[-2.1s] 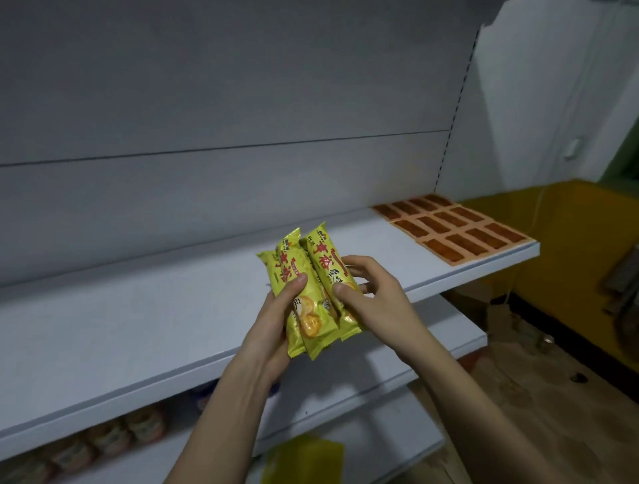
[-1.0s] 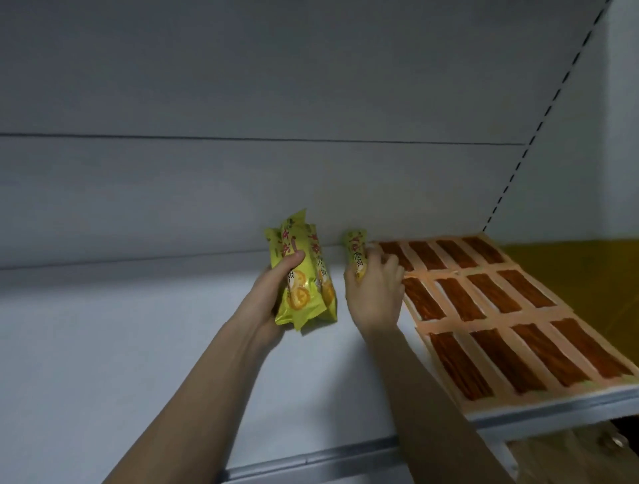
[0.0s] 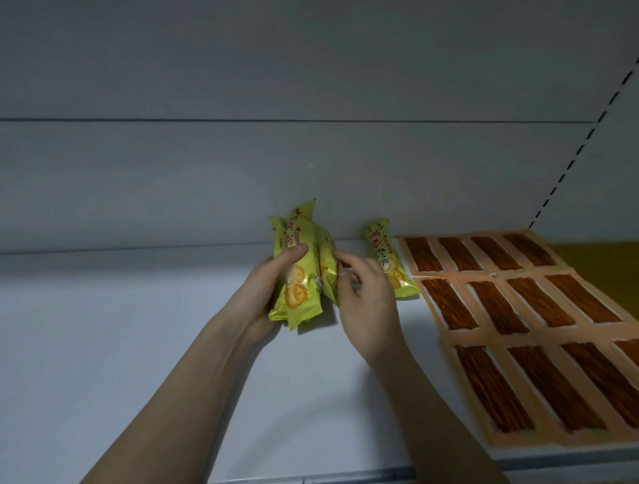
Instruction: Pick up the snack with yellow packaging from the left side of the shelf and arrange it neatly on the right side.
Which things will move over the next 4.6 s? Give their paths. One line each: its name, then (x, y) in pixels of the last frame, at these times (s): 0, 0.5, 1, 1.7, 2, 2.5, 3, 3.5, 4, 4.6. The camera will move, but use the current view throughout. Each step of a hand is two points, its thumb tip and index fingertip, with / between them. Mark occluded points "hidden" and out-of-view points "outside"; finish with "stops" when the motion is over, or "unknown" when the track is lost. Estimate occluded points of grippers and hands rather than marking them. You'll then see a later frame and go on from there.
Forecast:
yellow snack bar packet: (327, 264) (338, 255) (358, 264) (351, 250) stops
yellow snack bar packet: (302, 265) (306, 272) (325, 279) (364, 268) (387, 302) (417, 382) (426, 370) (422, 346) (429, 355) (428, 363)
yellow snack bar packet: (280, 250) (282, 253) (304, 263) (320, 268) (349, 307) (364, 364) (375, 367) (380, 350) (383, 358) (382, 367)
left hand: (311, 248)/(321, 257) (317, 257)/(318, 258) (339, 268)/(336, 263) (313, 247)/(331, 266) (339, 286)/(349, 293) (366, 355)/(356, 345) (410, 424)/(402, 380) (413, 395)/(399, 344) (389, 345)/(389, 320) (382, 289)/(379, 288)
right hand: (345, 268)/(333, 251) (339, 279)/(330, 264) (375, 270)/(380, 254) (366, 263)/(366, 251) (402, 298)/(392, 276) (433, 391)/(418, 338) (432, 447)/(422, 371) (417, 402)/(418, 335) (433, 350)/(422, 319) (398, 295)/(394, 268)

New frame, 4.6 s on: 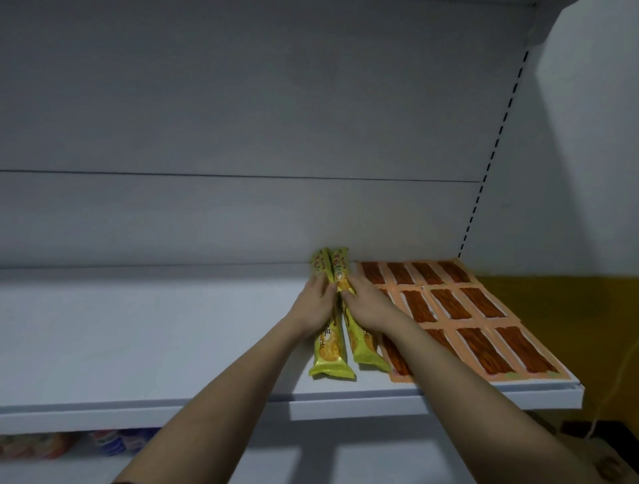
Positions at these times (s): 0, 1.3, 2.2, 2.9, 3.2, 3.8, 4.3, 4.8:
left hand: (330, 286)/(331, 289) outside outside outside outside outside outside outside
right hand: (341, 290)/(343, 275) outside outside outside outside outside outside outside

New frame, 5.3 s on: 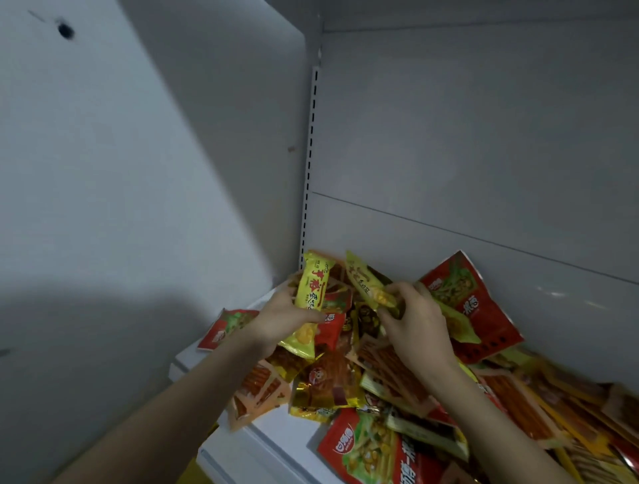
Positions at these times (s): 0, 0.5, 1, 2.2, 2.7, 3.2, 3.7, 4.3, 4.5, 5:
yellow snack bar packet: (310, 301) (354, 302) (364, 313) (344, 322) (361, 302) (382, 308) (538, 451) hidden hidden hidden
yellow snack bar packet: (369, 282) (389, 294) (393, 300) (375, 314) (395, 299) (418, 307) (593, 457) hidden hidden hidden
yellow snack bar packet: (454, 321) (454, 321) (454, 321) (426, 301) (448, 269) (452, 301) outside hidden hidden hidden
left hand: (328, 321)/(318, 297) (360, 280)/(369, 281) (398, 314)/(390, 297) (379, 312)/(375, 303) (397, 293)/(391, 282) (423, 307)/(413, 284) (621, 473)/(590, 430) unknown
right hand: (381, 310)/(385, 292) (396, 323)/(411, 314) (403, 351)/(411, 344) (453, 298)/(449, 298) (477, 277)/(480, 268) (459, 324)/(464, 304) outside unknown

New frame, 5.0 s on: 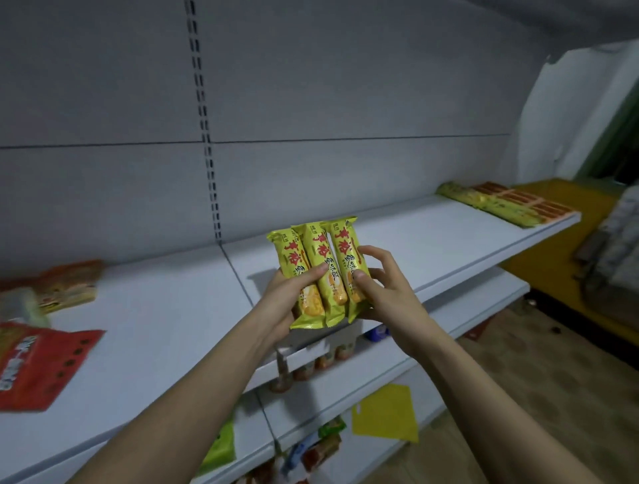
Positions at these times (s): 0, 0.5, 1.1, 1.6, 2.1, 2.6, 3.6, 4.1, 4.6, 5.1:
yellow snack bar packet: (298, 277) (435, 238) (490, 222) (465, 205) (457, 207) stops
yellow snack bar packet: (326, 272) (442, 240) (485, 224) (463, 209) (452, 209) stops
yellow snack bar packet: (349, 264) (458, 238) (487, 223) (471, 203) (451, 200) (450, 197) (456, 192) stops
left hand: (329, 270)/(328, 262) (447, 240)/(441, 234) (488, 222)/(476, 220) (463, 210)/(454, 207) (448, 202)/(420, 196) (469, 203)/(457, 197) (478, 195)/(469, 192) (507, 201)/(505, 198) (512, 200)/(506, 199) (444, 213)/(429, 216)
right hand: (355, 268)/(356, 248) (473, 235)/(471, 222) (502, 226)/(497, 212) (480, 203)/(475, 192) (459, 197)/(458, 191) (482, 191)/(474, 186) (483, 190)/(477, 187) (507, 193)/(497, 188) (510, 196)/(501, 191) (477, 205)/(468, 204)

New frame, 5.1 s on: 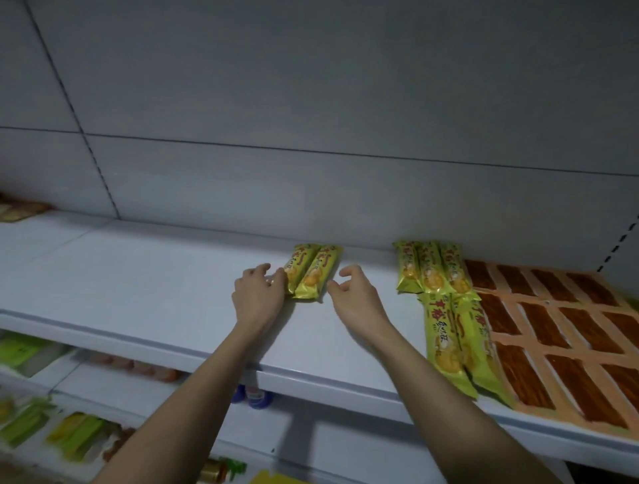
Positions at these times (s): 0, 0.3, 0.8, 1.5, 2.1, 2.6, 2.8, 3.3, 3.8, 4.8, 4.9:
yellow snack bar packet: (482, 347) (482, 347) (482, 347) (482, 347) (482, 347) (482, 347) (482, 347) (482, 347) (482, 347) (478, 333) (479, 331)
yellow snack bar packet: (298, 267) (297, 268) (294, 269) (298, 278) (298, 278) (346, 274) (366, 267) (385, 261) (390, 261) (383, 268) (383, 268)
yellow snack bar packet: (318, 271) (323, 272) (344, 291) (372, 329) (387, 324) (397, 332) (397, 332) (397, 332) (397, 332) (413, 324) (415, 322)
left hand: (276, 269)/(272, 266) (295, 278)/(290, 271) (290, 280)/(290, 262) (292, 287)/(302, 271) (292, 287)/(302, 270) (350, 283)/(348, 267) (367, 276)/(364, 262) (387, 269)/(385, 260) (389, 270)/(386, 259) (421, 339)/(426, 326) (424, 340)/(426, 329)
right hand: (328, 279)/(338, 274) (313, 275)/(327, 273) (345, 302)/(350, 282) (375, 327)/(376, 315) (388, 325)/(394, 308) (435, 277)/(443, 264) (455, 275)/(463, 267) (460, 275)/(461, 264) (459, 277)/(455, 261) (458, 341)/(462, 315) (460, 343)/(463, 317)

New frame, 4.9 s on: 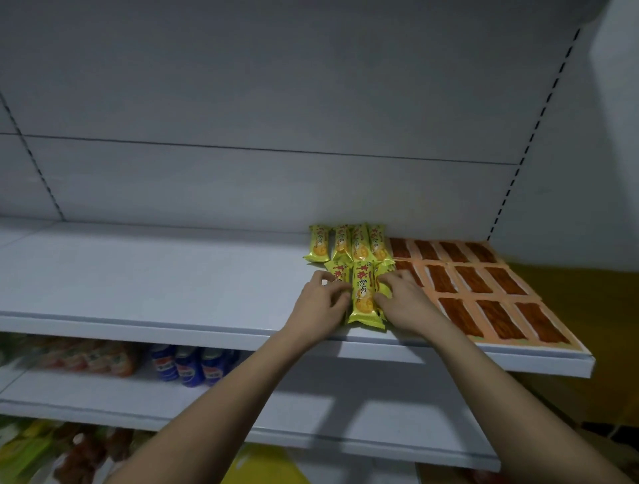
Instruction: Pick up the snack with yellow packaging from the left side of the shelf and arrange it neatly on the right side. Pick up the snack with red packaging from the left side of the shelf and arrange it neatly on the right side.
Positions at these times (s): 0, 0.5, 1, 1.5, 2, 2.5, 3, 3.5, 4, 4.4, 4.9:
yellow snack bar packet: (384, 279) (390, 315) hidden hidden hidden hidden hidden hidden hidden hidden hidden
yellow snack bar packet: (339, 279) (337, 295) (337, 295) hidden hidden hidden hidden hidden hidden hidden hidden
left hand: (346, 292)/(350, 286) (290, 282)/(288, 273) outside outside outside outside outside outside outside outside outside
right hand: (374, 292)/(379, 274) (333, 264)/(334, 248) (1, 376)/(31, 352) outside outside outside outside outside outside outside outside

